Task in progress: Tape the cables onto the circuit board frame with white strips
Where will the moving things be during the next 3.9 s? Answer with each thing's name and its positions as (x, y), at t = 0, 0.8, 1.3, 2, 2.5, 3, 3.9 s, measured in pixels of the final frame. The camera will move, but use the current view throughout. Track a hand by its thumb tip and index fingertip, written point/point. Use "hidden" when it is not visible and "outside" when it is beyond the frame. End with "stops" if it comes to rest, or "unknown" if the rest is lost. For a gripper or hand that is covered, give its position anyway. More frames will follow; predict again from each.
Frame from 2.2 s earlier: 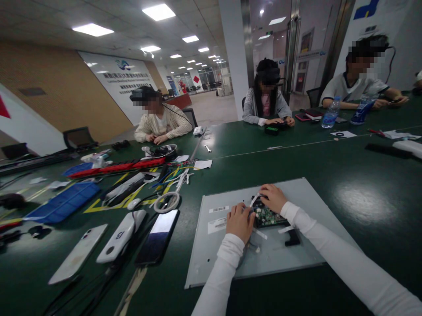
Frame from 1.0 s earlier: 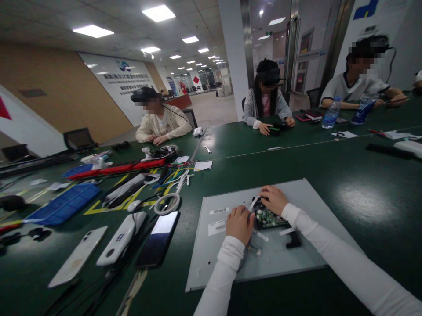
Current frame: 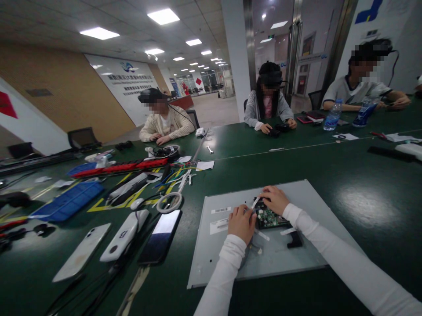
left hand: (256, 216)/(255, 212) (254, 217)/(254, 214) (253, 216)/(253, 213) (221, 207)/(220, 202) (227, 210)/(227, 205) (234, 211)/(233, 205) (254, 294)/(253, 240)
right hand: (264, 199)/(259, 196) (265, 199)/(262, 194) (264, 199)/(260, 194) (281, 192)/(278, 188) (295, 198)/(290, 195) (297, 207)/(292, 204) (294, 205)/(290, 194)

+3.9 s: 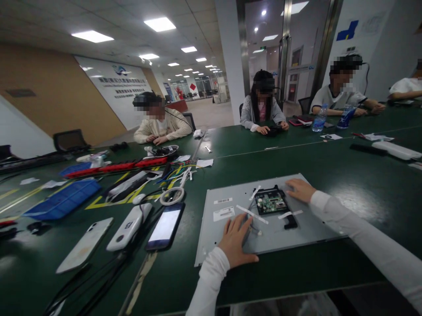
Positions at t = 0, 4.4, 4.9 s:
grey metal panel: (267, 217) (362, 184) (362, 184)

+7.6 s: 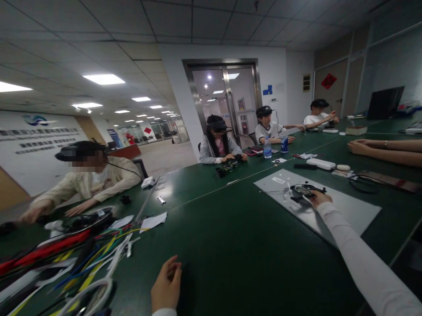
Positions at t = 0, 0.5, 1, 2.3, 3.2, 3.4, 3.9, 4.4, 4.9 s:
circuit board in black frame with cables: hidden hidden (304, 191) (264, 203) (235, 259) (237, 260) (239, 262) stops
long white tape strip: (285, 183) (285, 183) (285, 183) (285, 183) (285, 183) (285, 183) (285, 183) (217, 288) (213, 288)
left hand: (181, 266)/(176, 257) (182, 265)/(178, 257) (182, 266)/(179, 257) (183, 269)/(180, 259) (177, 283)/(181, 275) (162, 288)/(168, 277) (189, 284)/(189, 274) (199, 280)/(198, 272) (195, 274)/(196, 265)

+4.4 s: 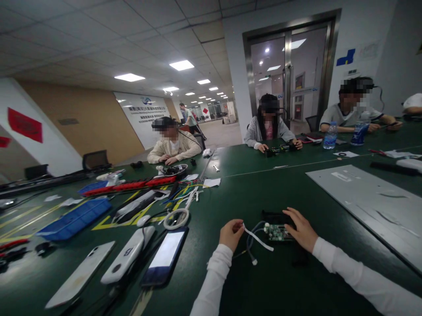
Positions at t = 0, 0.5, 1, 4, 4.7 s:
grey metal panel: (376, 207) (376, 207) (376, 207) (376, 207) (347, 201)
circuit board in black frame with cables: (280, 231) (280, 231) (280, 232) (278, 226) (256, 202)
long white tape strip: (258, 240) (256, 238) (216, 217) (201, 214) (201, 214)
left hand: (245, 228)/(244, 222) (243, 223)/(244, 217) (202, 217)/(199, 216) (273, 244)/(263, 202) (252, 215)/(239, 194)

